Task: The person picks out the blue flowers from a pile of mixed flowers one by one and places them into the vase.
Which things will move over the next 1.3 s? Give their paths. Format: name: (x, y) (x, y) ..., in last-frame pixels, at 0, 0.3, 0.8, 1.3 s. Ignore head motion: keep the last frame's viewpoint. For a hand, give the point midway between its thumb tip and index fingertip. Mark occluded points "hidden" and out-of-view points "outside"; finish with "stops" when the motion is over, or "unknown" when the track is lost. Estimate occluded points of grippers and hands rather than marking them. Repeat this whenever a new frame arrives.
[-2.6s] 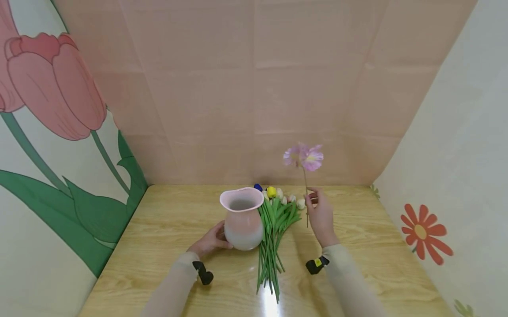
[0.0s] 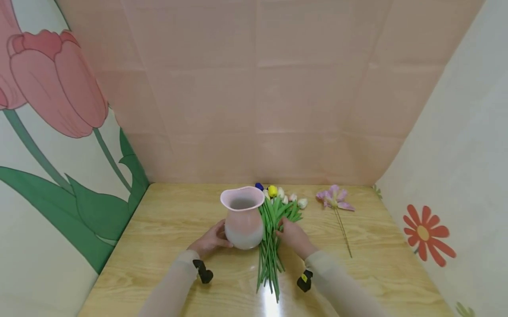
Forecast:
bright yellow tulip: (272, 217) (272, 217) (274, 216) (279, 200)
right hand: (290, 230) (288, 236) (287, 235) (294, 219)

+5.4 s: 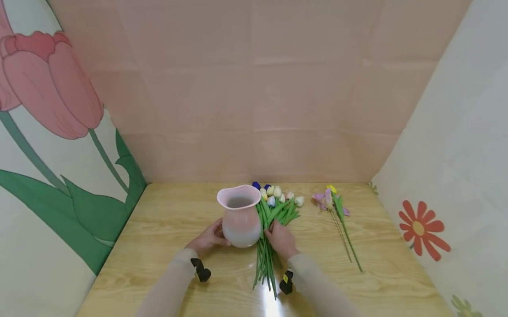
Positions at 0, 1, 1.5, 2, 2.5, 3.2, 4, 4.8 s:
light blue tulip: (268, 225) (277, 195) (305, 178) (331, 191) (337, 208) (340, 205) (341, 212) (341, 212)
right hand: (281, 231) (292, 203) (321, 187) (343, 195) (351, 213) (345, 210) (292, 205) (283, 239)

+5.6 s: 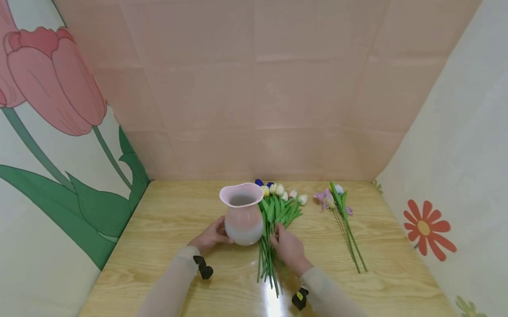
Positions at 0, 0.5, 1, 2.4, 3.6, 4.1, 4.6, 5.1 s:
pale yellow tulip: (271, 216) (280, 193) (323, 179) (324, 211) (319, 209) stops
right hand: (287, 235) (299, 210) (336, 198) (342, 226) (299, 215) (280, 240) (278, 241) (282, 230)

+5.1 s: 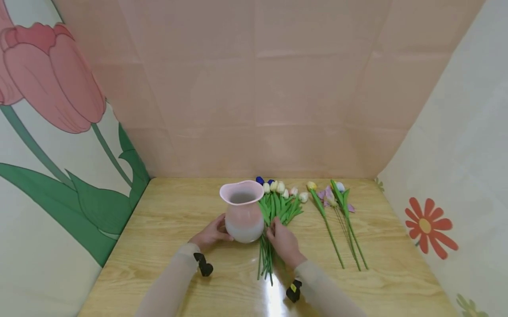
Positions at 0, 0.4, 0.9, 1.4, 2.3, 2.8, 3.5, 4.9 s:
pink tulip: (268, 216) (278, 200) (307, 176) (329, 184) (328, 206) stops
right hand: (283, 228) (294, 207) (323, 188) (341, 191) (343, 214) (344, 219) (323, 205) (281, 224)

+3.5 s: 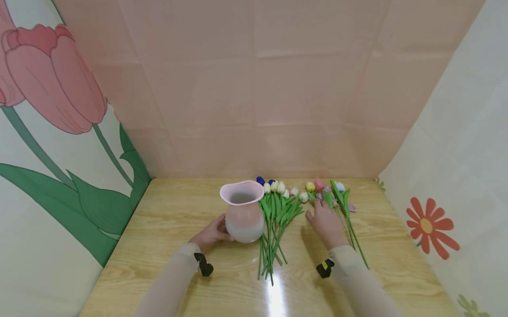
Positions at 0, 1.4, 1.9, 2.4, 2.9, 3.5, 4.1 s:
white tulip: (268, 211) (268, 211) (267, 213) (272, 205) (287, 182) (322, 178) (330, 194)
right hand: (324, 205) (281, 224) (280, 224) (285, 218) (304, 196) (337, 193) (345, 200)

